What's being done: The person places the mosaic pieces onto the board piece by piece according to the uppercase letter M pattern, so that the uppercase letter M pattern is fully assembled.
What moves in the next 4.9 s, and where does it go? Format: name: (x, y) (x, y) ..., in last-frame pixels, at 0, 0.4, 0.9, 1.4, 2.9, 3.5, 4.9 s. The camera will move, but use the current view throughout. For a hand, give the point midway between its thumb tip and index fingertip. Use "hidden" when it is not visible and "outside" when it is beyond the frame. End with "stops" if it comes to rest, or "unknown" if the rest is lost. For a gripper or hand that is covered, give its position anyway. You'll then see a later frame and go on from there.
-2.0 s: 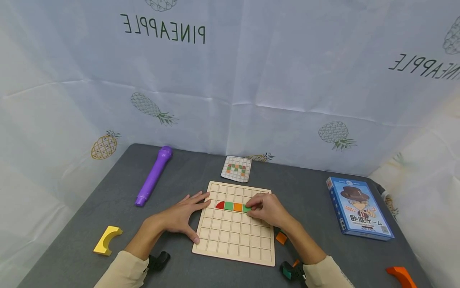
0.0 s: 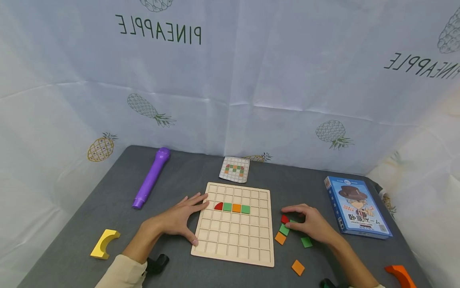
red quarter-circle tile: (285, 219) (284, 220) (285, 220) (285, 219) (265, 208) (257, 210) (255, 211)
right hand: (284, 219) (283, 221) (283, 222) (284, 223) (263, 210) (256, 212) (252, 217)

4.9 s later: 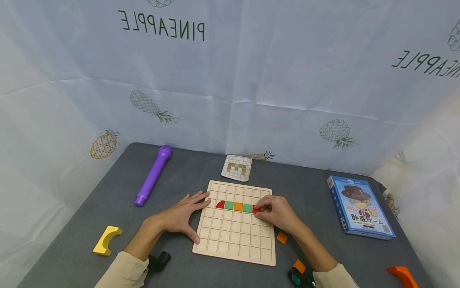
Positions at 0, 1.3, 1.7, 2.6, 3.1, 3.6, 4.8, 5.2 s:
green square tile: (286, 229) (286, 229) (286, 229) (286, 229) (286, 229) (287, 228) (278, 213) (264, 213)
right hand: (254, 216) (263, 212) (275, 216) (285, 228) (286, 231) (285, 232) (276, 217) (264, 218)

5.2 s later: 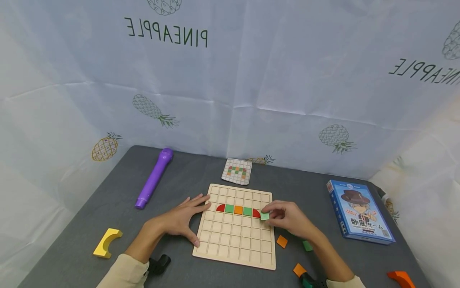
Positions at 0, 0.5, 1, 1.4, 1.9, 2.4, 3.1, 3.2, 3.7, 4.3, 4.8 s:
green square tile: (264, 216) (246, 220) (232, 216) (222, 216) stops
right hand: (264, 221) (244, 224) (230, 221) (222, 221) (219, 222) (217, 222) (217, 222) (217, 222) (220, 222) (241, 222) (270, 228)

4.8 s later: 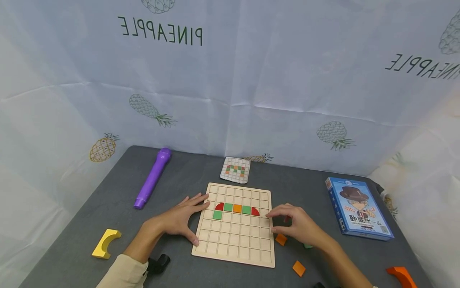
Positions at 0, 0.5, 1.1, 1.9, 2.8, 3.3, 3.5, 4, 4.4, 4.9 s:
orange square tile: (298, 268) (298, 268) (297, 267) (293, 262) (289, 240) (268, 222) (261, 220) (243, 216) (227, 218) (219, 223)
right hand: (269, 226) (282, 243) (296, 268) (293, 270) (287, 247) (266, 227) (258, 223) (241, 220) (225, 222) (217, 228)

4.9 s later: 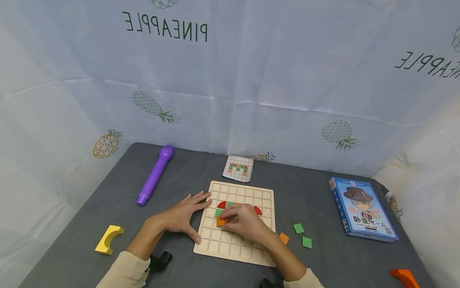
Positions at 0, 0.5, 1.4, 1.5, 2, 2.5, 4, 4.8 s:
right hand: (219, 226) (217, 228) (216, 230) (216, 230) (221, 227) (243, 224) (303, 230) (299, 235)

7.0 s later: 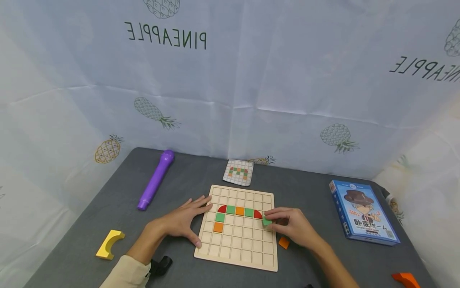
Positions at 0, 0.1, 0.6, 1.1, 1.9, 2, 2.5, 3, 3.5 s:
green square tile: (267, 222) (264, 221) (249, 218) (240, 218) stops
right hand: (266, 225) (263, 225) (248, 223) (238, 223) (237, 225) stops

